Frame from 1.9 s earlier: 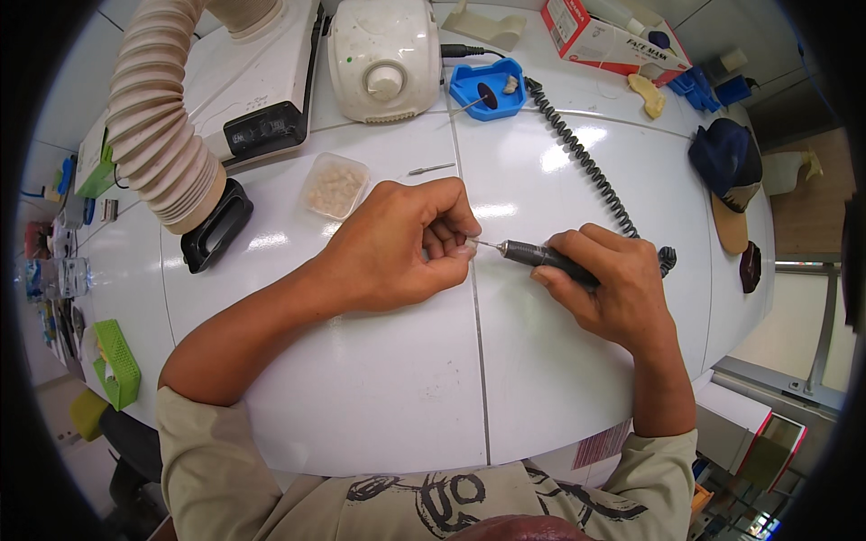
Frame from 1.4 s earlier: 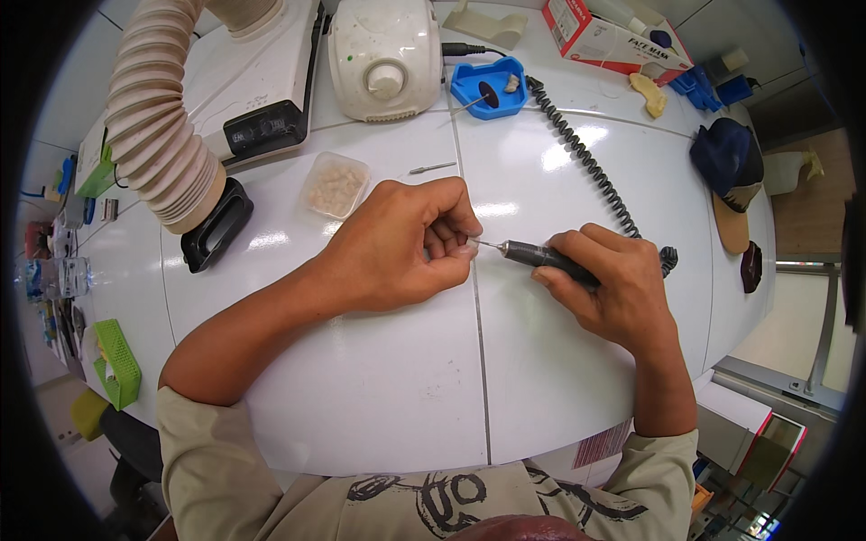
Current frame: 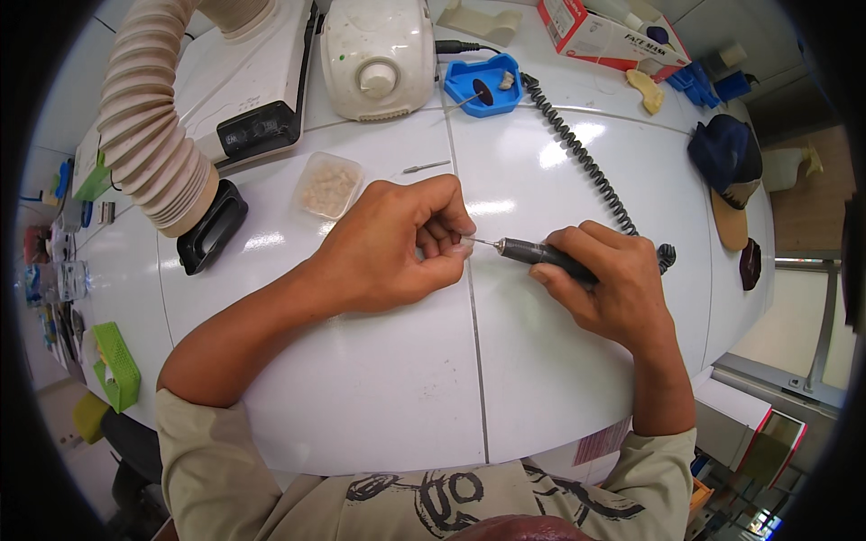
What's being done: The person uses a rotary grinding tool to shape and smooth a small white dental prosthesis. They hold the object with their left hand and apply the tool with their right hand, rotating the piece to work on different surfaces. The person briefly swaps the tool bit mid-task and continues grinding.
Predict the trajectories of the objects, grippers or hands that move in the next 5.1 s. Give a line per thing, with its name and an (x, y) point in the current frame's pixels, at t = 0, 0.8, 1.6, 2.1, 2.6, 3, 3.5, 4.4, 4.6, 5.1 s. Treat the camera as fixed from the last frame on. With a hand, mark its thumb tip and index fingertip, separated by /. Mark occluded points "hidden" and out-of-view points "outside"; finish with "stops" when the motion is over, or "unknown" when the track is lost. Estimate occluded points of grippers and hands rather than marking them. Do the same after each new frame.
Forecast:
black rotary grinding handpiece: (541, 254) (540, 257) (538, 257) (542, 259) (549, 251) (552, 250) (549, 247) (545, 252) (559, 231) (554, 235)
small white dental prosthesis: (467, 241) (468, 243) (469, 244) (468, 244) (467, 238) (466, 223) (464, 219) stops
left hand: (464, 256)/(455, 239) (464, 256)/(456, 240) (463, 256)/(459, 240) (462, 256)/(458, 240) (465, 250)/(459, 233) (466, 238)/(462, 216) (465, 235)/(463, 212) (466, 232)/(457, 215) (463, 232)/(454, 216) (460, 229)/(457, 217)
right hand: (535, 271)/(557, 255) (531, 275)/(555, 254) (531, 276)/(554, 256) (536, 276)/(556, 255) (542, 266)/(561, 251) (544, 265)/(561, 252) (541, 262)/(560, 249) (539, 266)/(559, 253) (550, 247)/(566, 241) (548, 250)/(564, 239)

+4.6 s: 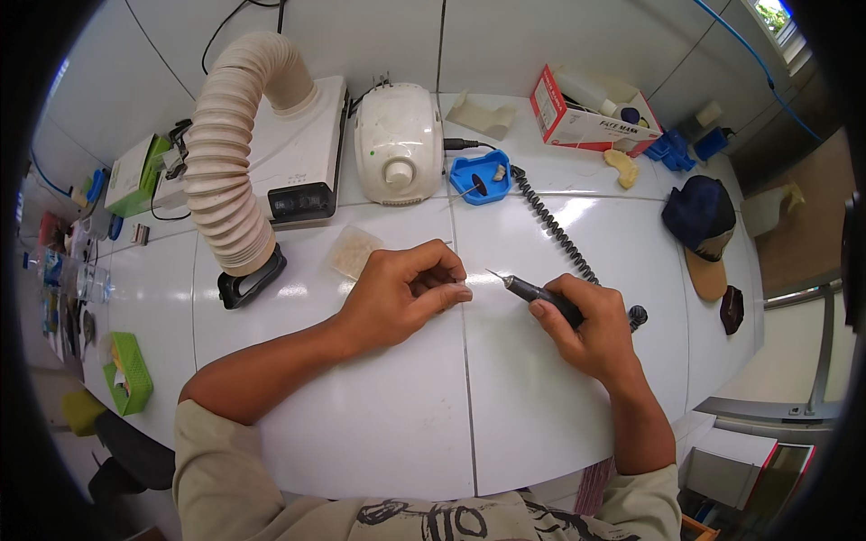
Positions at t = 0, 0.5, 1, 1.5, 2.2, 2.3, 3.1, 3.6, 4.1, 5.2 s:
black rotary grinding handpiece: (540, 296) (535, 300) (528, 305) (524, 311) stops
left hand: (460, 297)/(454, 284) (458, 295)/(456, 285) (458, 296)/(454, 276) (459, 305)/(457, 280) (455, 301)/(460, 278) (456, 299)/(458, 283) (454, 303)/(449, 301) stops
right hand: (532, 310)/(546, 305) (529, 312)/(544, 303) (521, 319)/(540, 307) stops

